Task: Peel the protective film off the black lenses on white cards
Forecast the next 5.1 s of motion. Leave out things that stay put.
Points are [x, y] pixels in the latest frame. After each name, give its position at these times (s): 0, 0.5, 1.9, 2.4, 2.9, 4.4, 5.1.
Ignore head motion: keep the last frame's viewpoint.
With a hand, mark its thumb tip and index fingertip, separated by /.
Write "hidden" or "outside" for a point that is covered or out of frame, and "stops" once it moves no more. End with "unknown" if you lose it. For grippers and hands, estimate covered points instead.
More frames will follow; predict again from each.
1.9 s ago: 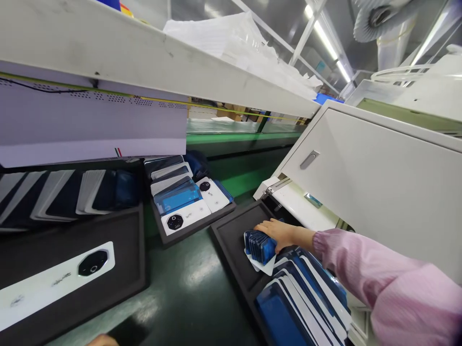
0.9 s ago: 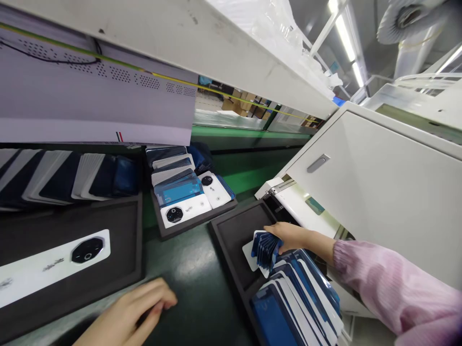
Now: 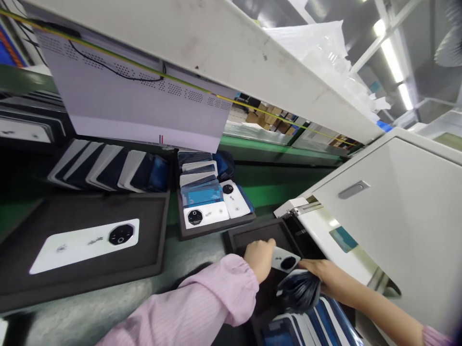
stack of blue-backed cards: [297, 286] [267, 254] hidden hidden hidden outside outside
left hand: [275, 257]/[273, 251] [268, 254]/[268, 239] outside/[229, 329] unknown
right hand: [297, 280]/[300, 279] [271, 262]/[271, 252] unknown

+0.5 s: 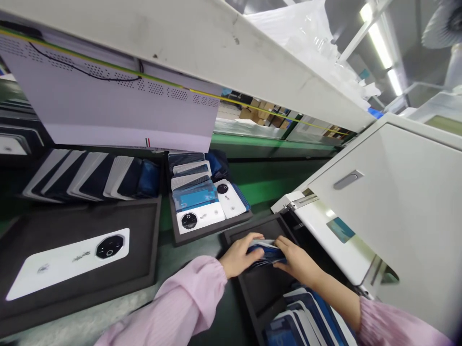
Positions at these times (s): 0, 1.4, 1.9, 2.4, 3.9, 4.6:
stack of blue-backed cards: [266, 253] hidden hidden hidden outside outside
left hand: [266, 253]/[266, 238] outside/[225, 341] unknown

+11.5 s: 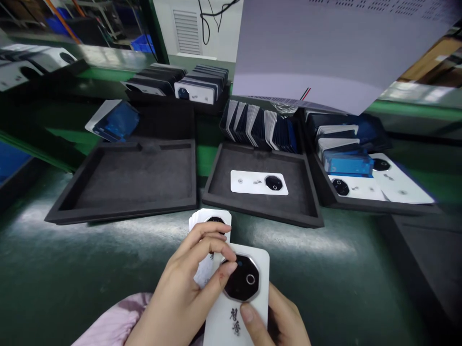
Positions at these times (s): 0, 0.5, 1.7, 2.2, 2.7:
white card with black lens: [237, 315] [235, 309] [224, 309] hidden hidden
left hand: [224, 259]/[232, 265] [223, 257]/[237, 259] [224, 255]/[233, 257] [212, 267]/[224, 277] [230, 290]/[228, 279]
right hand: [241, 301]/[230, 273] [238, 295]/[232, 267] [233, 292]/[225, 266] unknown

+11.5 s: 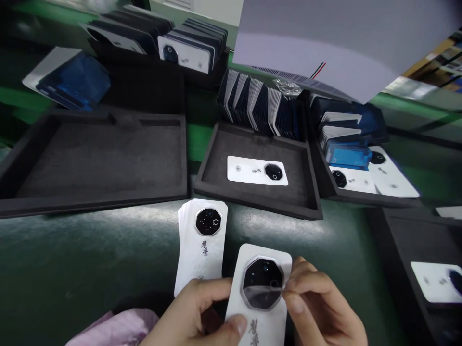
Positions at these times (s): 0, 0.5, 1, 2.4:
white card with black lens: hidden hidden [253, 321] [248, 169]
white card with black lens: [204, 250] [204, 250] [204, 250] [209, 259]
right hand: [285, 289]/[288, 298] [280, 284]/[286, 292] [276, 272]/[273, 264] [221, 244]/[227, 248]

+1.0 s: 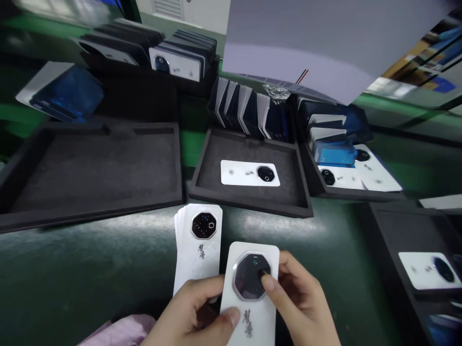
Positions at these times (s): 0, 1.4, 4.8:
white card with black lens: [248, 317] [241, 172] [241, 172]
white card with black lens: [200, 253] [205, 262] [251, 299]
right hand: [267, 269]/[266, 262] [217, 247]/[224, 250] [290, 257]/[285, 241]

